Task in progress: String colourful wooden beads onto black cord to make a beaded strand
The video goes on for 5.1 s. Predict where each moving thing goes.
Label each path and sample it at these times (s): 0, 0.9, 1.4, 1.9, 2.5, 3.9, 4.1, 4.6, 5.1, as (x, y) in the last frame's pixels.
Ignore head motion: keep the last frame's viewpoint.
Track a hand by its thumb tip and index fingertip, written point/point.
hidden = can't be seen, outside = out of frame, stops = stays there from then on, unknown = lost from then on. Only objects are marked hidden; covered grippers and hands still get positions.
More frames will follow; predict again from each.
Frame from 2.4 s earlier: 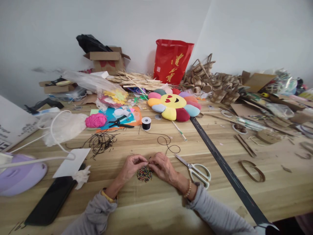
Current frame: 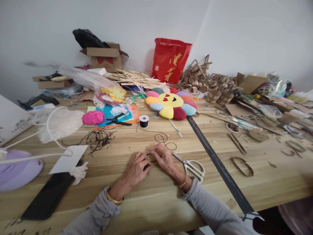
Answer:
left hand: (150, 164)/(150, 167) (143, 156)/(143, 155) (144, 157)/(144, 156) (145, 157)/(144, 156) (147, 160)/(144, 159) (145, 157)/(144, 159) (146, 159)/(146, 157) (150, 174)/(151, 170) (147, 167)/(149, 169)
right hand: (153, 151)/(153, 153) (150, 157)/(151, 160) (150, 157)/(151, 160) (150, 157)/(151, 160) (149, 159)/(149, 161) (150, 156)/(150, 159) (152, 152)/(152, 155) stops

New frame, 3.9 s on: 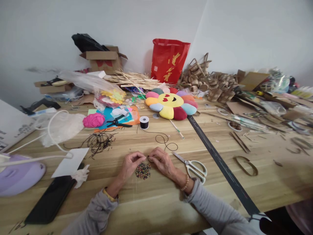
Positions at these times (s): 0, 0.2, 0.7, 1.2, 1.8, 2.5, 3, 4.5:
left hand: (146, 158)/(145, 160) (147, 160)/(147, 158) (151, 176)/(152, 172) (148, 168)/(150, 170) (147, 169)/(149, 169) (145, 160)/(145, 162) (144, 159)/(142, 157) (146, 162)/(145, 160)

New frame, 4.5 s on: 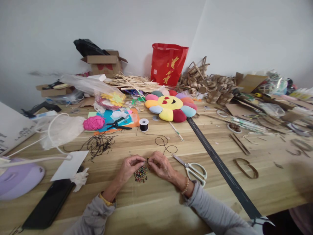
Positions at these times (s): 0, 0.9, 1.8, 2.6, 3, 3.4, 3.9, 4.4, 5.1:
left hand: (145, 164)/(145, 163) (145, 162)/(143, 164) (149, 166)/(149, 167) (147, 170)/(148, 170) (146, 169)/(147, 170) (146, 167)/(147, 170) (141, 160)/(141, 160) (143, 161)/(142, 159) (144, 162)/(143, 161)
right hand: (149, 163)/(150, 166) (154, 159)/(151, 157) (151, 157)/(151, 160) (151, 158)/(151, 161) (151, 158)/(152, 162) (151, 159)/(150, 162) (151, 157)/(151, 159) (150, 159)/(150, 163) (149, 162)/(148, 165)

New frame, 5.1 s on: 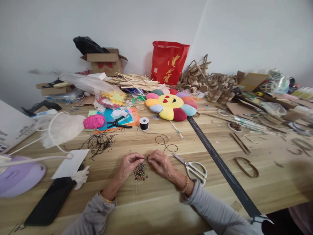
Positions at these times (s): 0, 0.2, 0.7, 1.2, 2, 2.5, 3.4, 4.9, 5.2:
left hand: (145, 161)/(144, 160) (145, 161)/(144, 160) (144, 161)/(143, 159) (145, 162)/(144, 159) (145, 161)/(144, 159) (145, 161)/(144, 159) (146, 163)/(146, 161) (146, 162)/(146, 162) (145, 176)/(146, 176)

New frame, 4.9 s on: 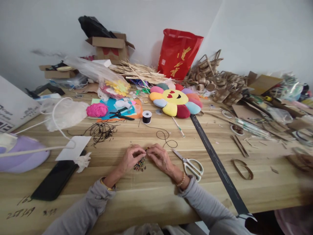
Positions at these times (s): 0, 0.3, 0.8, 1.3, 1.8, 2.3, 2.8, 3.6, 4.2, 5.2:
left hand: (145, 154)/(145, 154) (144, 167)/(145, 167) (145, 167)/(146, 170) (146, 165)/(146, 168) (146, 165)/(145, 170) (117, 134)/(116, 135) (137, 148)/(137, 151) (145, 153)/(143, 158) (123, 141)/(128, 138) (145, 163)/(149, 150)

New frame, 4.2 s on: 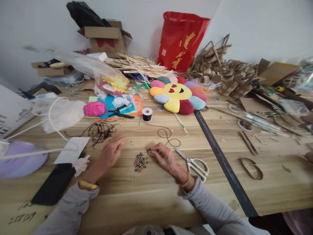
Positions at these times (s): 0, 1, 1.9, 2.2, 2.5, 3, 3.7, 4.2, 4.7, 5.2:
black cord with threaded beads: (149, 151) (149, 150) (149, 151) (148, 152) (147, 152) (144, 154) stops
left hand: (122, 143)/(127, 139) (146, 164)/(150, 151) (143, 154)/(143, 156) (144, 152)/(145, 154) (141, 151)/(141, 150) (141, 154)/(140, 152) (142, 156)/(140, 153) (143, 156)/(140, 155) (143, 154)/(140, 155) (143, 153)/(141, 154)
right hand: (152, 152)/(151, 153) (152, 152)/(150, 152) (151, 153)/(151, 156) (150, 153)/(149, 156) (149, 152)/(148, 155) (147, 155)/(146, 157) (146, 155)/(145, 157) (145, 157)/(144, 158) (147, 155)/(144, 155) (145, 156)/(144, 156)

